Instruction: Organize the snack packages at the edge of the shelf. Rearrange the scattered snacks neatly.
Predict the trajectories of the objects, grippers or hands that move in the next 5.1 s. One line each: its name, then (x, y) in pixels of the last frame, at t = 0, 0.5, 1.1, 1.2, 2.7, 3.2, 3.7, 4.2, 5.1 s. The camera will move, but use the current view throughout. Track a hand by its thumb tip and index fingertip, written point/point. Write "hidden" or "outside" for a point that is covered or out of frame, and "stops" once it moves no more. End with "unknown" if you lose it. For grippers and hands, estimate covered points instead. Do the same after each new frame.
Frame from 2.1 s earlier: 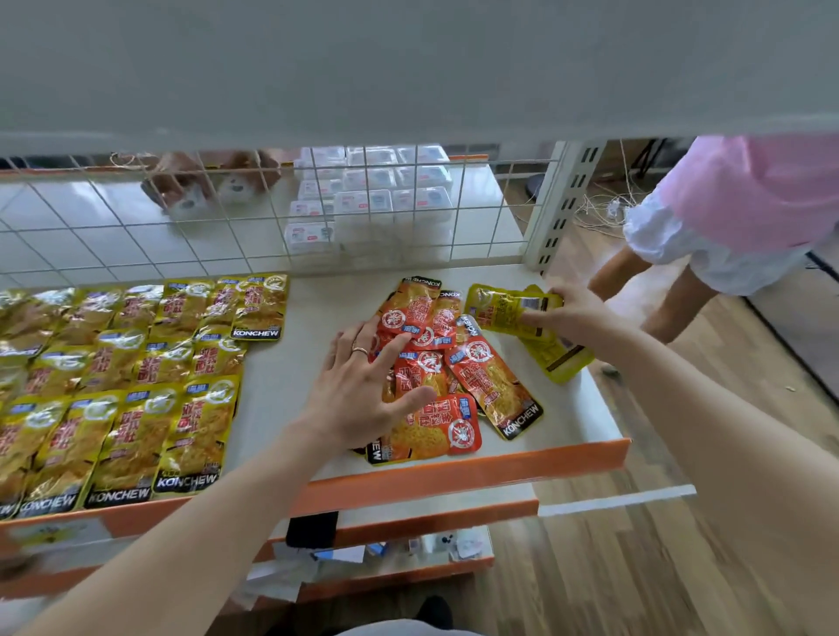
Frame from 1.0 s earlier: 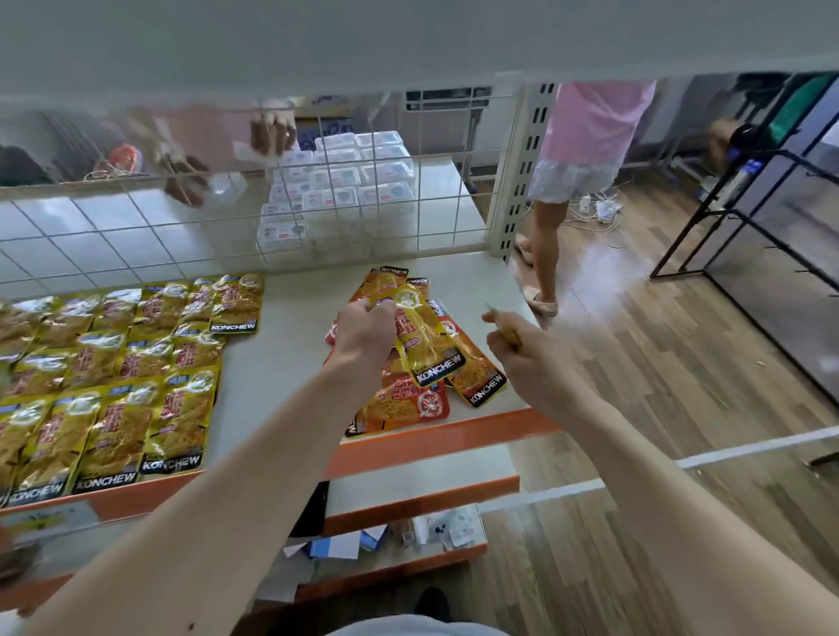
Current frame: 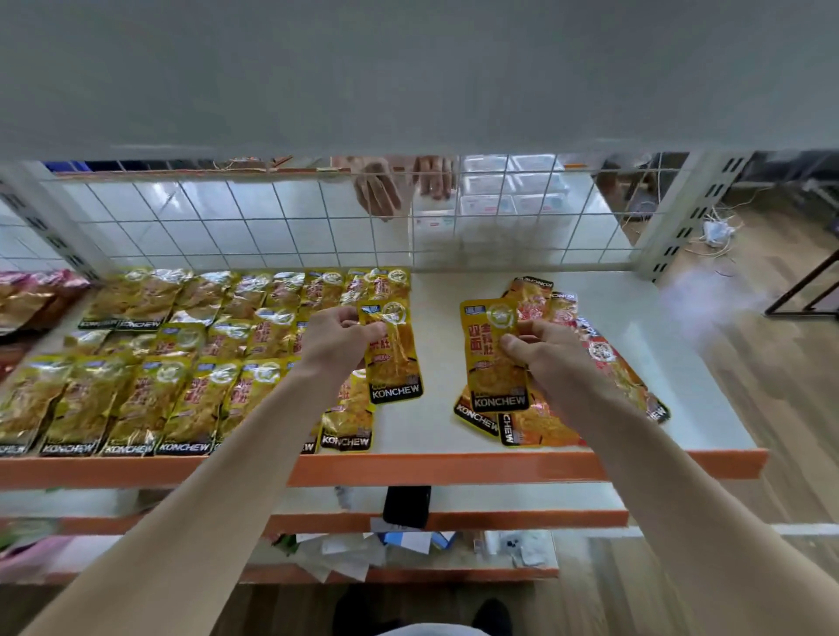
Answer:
yellow Konchew snack packet: (392, 351) (377, 331) (389, 335) (391, 335) (400, 326) stops
yellow Konchew snack packet: (494, 354) (452, 355) (446, 364) (443, 364) (407, 384) (398, 398) (400, 401) (401, 403) (403, 409)
left hand: (388, 326)/(380, 325) (376, 301)/(363, 299) (383, 301)/(362, 294) (384, 301)/(363, 300) (370, 302)/(361, 296) (350, 330)/(349, 321) (343, 367)/(340, 351) (355, 394)/(359, 366) (357, 401)/(364, 357)
right hand: (498, 338)/(492, 335) (461, 338)/(455, 336) (456, 345)/(450, 342) (453, 346)/(448, 344) (413, 366)/(412, 364) (405, 373)/(407, 375) (409, 377)/(419, 392) (406, 377)/(423, 386) (379, 379)/(374, 334)

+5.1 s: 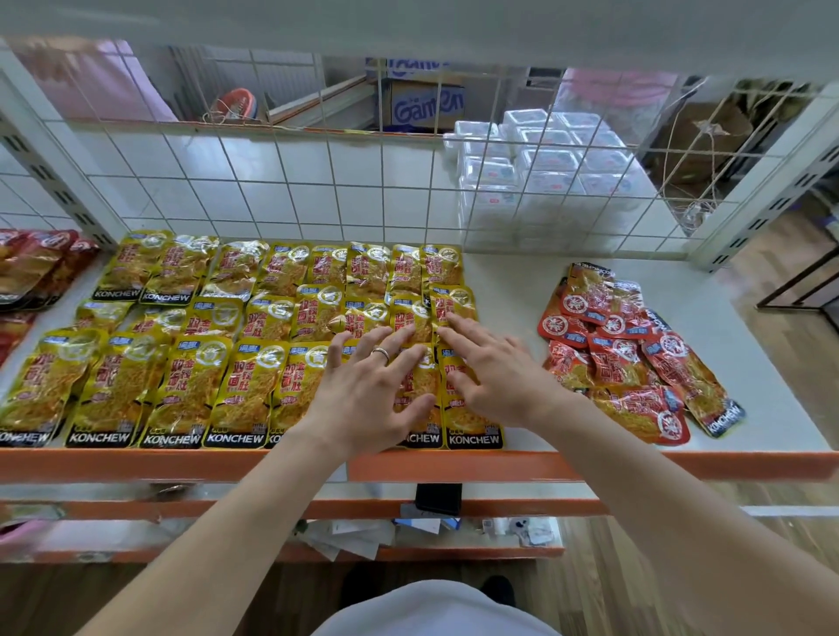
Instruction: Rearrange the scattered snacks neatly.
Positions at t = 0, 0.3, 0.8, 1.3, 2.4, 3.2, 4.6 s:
red Konchew snack packet: (640, 416) (640, 416) (640, 416) (640, 416) (623, 390) (293, 423) outside
red Konchew snack packet: (692, 382) (692, 382) (692, 382) (692, 382) (732, 376) (412, 408) outside
left hand: (433, 393)/(425, 344) (433, 381)/(424, 335) (423, 328)/(416, 289) (464, 321)/(451, 277) (644, 400)/(632, 385) (297, 434)/(274, 417) outside
right hand: (445, 369)/(436, 319) (448, 358)/(439, 315) (439, 311)/(434, 280) (482, 314)/(479, 273) (729, 374)/(735, 361) (408, 402)/(411, 384) outside

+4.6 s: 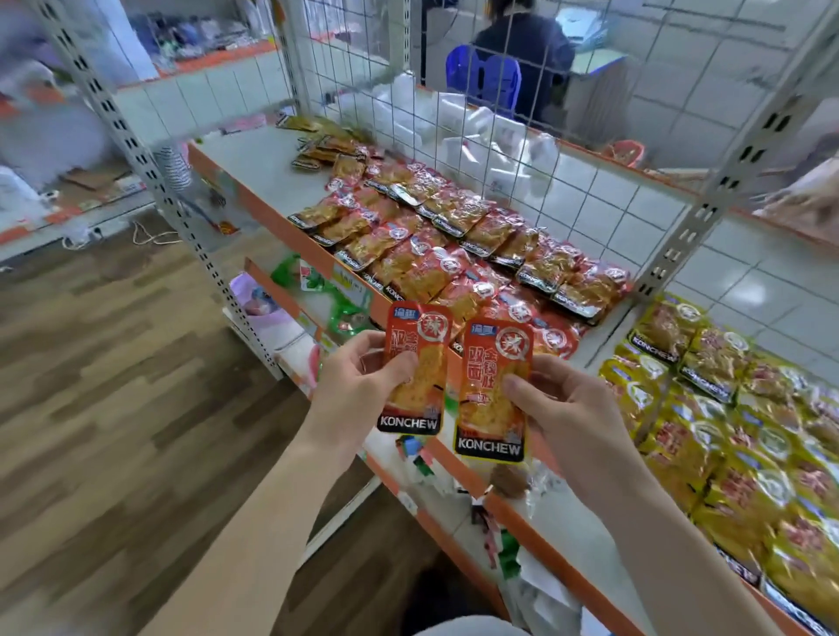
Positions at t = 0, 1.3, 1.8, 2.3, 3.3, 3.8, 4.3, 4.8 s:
red Konchew snack packet: (416, 368) (289, 204) (344, 198) (370, 175) (396, 174) stops
red Konchew snack packet: (494, 389) (327, 211) (395, 213) (422, 195) (439, 195) stops
left hand: (419, 354)/(410, 345) (288, 188)/(294, 185) (345, 184)/(350, 178) (374, 164)/(375, 157) (401, 159)/(395, 158) (398, 160)/(385, 165) (397, 158)/(385, 166) (383, 159)/(372, 159)
right hand: (502, 379)/(501, 363) (321, 190)/(364, 207) (404, 210)/(413, 203) (428, 185)/(443, 186) (450, 183)/(466, 181) (449, 191)/(463, 187) (447, 194)/(458, 195) (431, 185)/(441, 183)

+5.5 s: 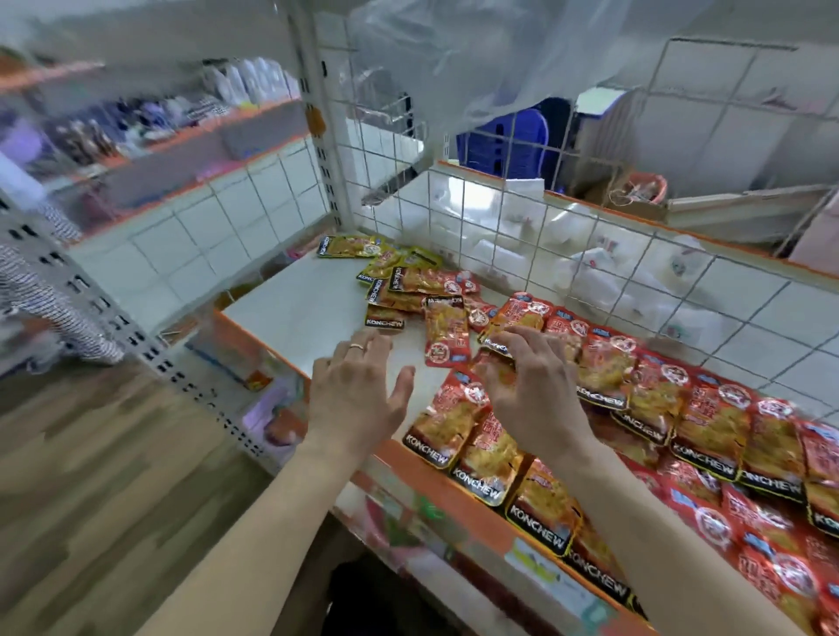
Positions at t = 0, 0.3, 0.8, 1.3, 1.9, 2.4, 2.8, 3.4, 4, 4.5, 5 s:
yellow Konchew snack packet: (351, 245) (351, 245) (351, 245) (354, 243) (323, 279) (312, 279) (319, 278) (459, 371) (587, 439) (617, 453) (648, 449)
red Konchew snack packet: (447, 333) (447, 333) (425, 322) (404, 311) (404, 346) (396, 336) (396, 324) (542, 393) (703, 488) (751, 528) (809, 530)
red Konchew snack packet: (397, 298) (397, 298) (397, 298) (397, 298) (357, 316) stops
left hand: (407, 368)/(384, 354) (378, 357)/(362, 337) (336, 307)/(334, 292) (337, 261)/(342, 245) (312, 296)/(303, 285) (293, 284)/(299, 270) (313, 270)/(310, 255) (456, 363)/(458, 346) (595, 428)/(593, 405) (624, 439)/(626, 418) (659, 433)/(665, 416)
right hand: (479, 363)/(493, 334) (432, 343)/(444, 315) (372, 317)/(402, 288) (367, 328)/(368, 289) (401, 354)/(368, 341) (373, 323)/(420, 312) (390, 318)/(392, 309) (553, 400)/(565, 385) (724, 497)/(726, 472) (774, 545)/(785, 522) (825, 543)/outside

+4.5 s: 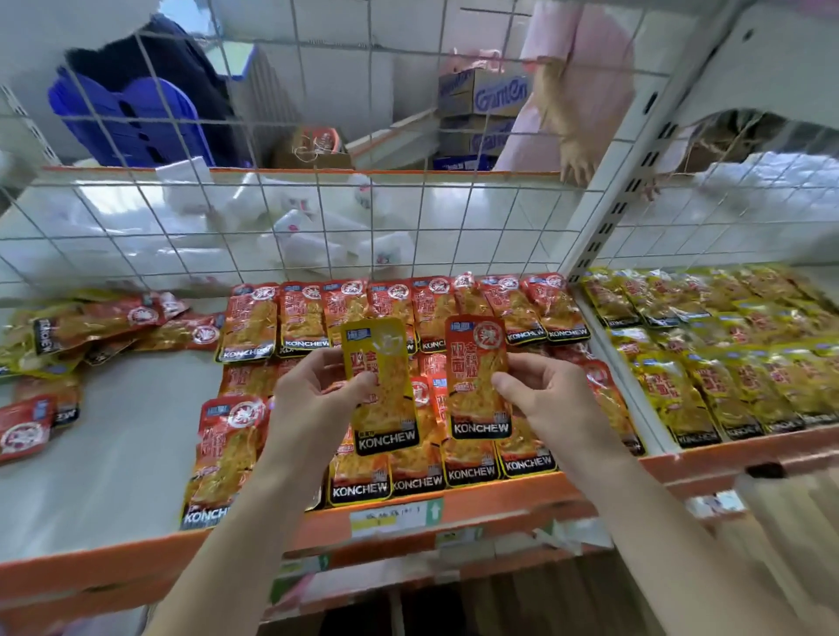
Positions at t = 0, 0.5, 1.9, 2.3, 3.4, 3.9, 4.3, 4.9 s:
yellow Konchew snack packet: (380, 386) (401, 366) (432, 306) (420, 310) (412, 331) (481, 359) (667, 435) outside
red Konchew snack packet: (477, 376) (503, 355) (504, 291) (496, 297) (491, 293) (491, 293) hidden hidden
left hand: (377, 372)/(370, 354) (397, 350)/(394, 335) (414, 299)/(412, 290) (403, 304)/(401, 295) (400, 323)/(396, 313) (474, 342)/(472, 330) (638, 404)/(643, 393) outside
right hand: (492, 377)/(492, 357) (512, 356)/(515, 341) (494, 304)/(500, 301) (484, 311)/(494, 302) (479, 330)/(480, 305) (551, 374)/(562, 340) (748, 453)/(733, 405) outside

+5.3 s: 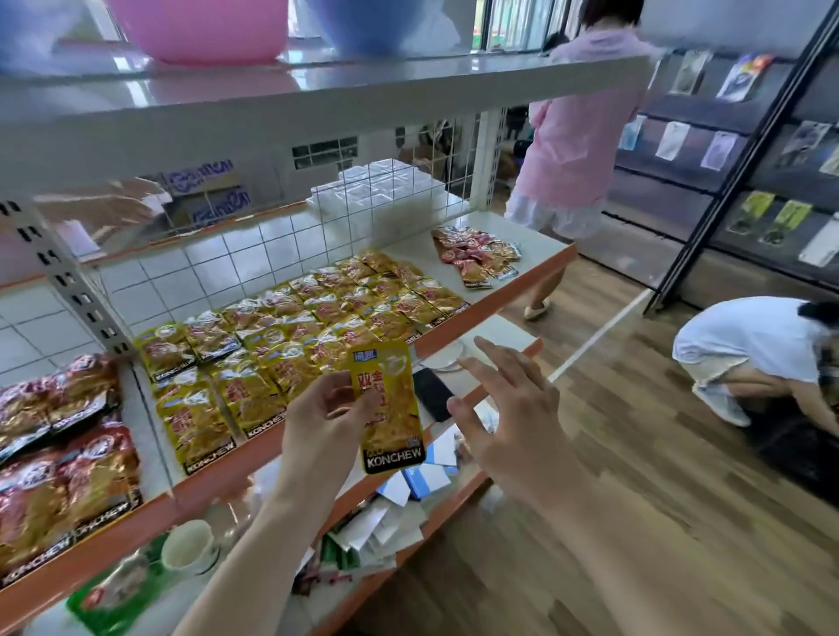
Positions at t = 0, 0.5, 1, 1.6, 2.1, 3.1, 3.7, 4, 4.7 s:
yellow Konchew snack packet: (387, 407) (400, 320) (389, 284) (398, 265) (394, 258) (398, 250) stops
left hand: (379, 389)/(368, 378) (392, 308)/(385, 302) (382, 273)/(377, 268) (391, 257)/(386, 253) (389, 249)/(381, 250) (409, 260)/(395, 249) (415, 259)/(399, 251) (444, 257)/(436, 247) (493, 270)/(463, 259)
right hand: (454, 399)/(454, 360) (443, 310)/(444, 290) (424, 277)/(421, 255) (431, 261)/(420, 251) (425, 253)/(414, 239) (422, 255)/(412, 244) (444, 258)/(437, 245) (470, 251)/(464, 237) (492, 261)/(501, 252)

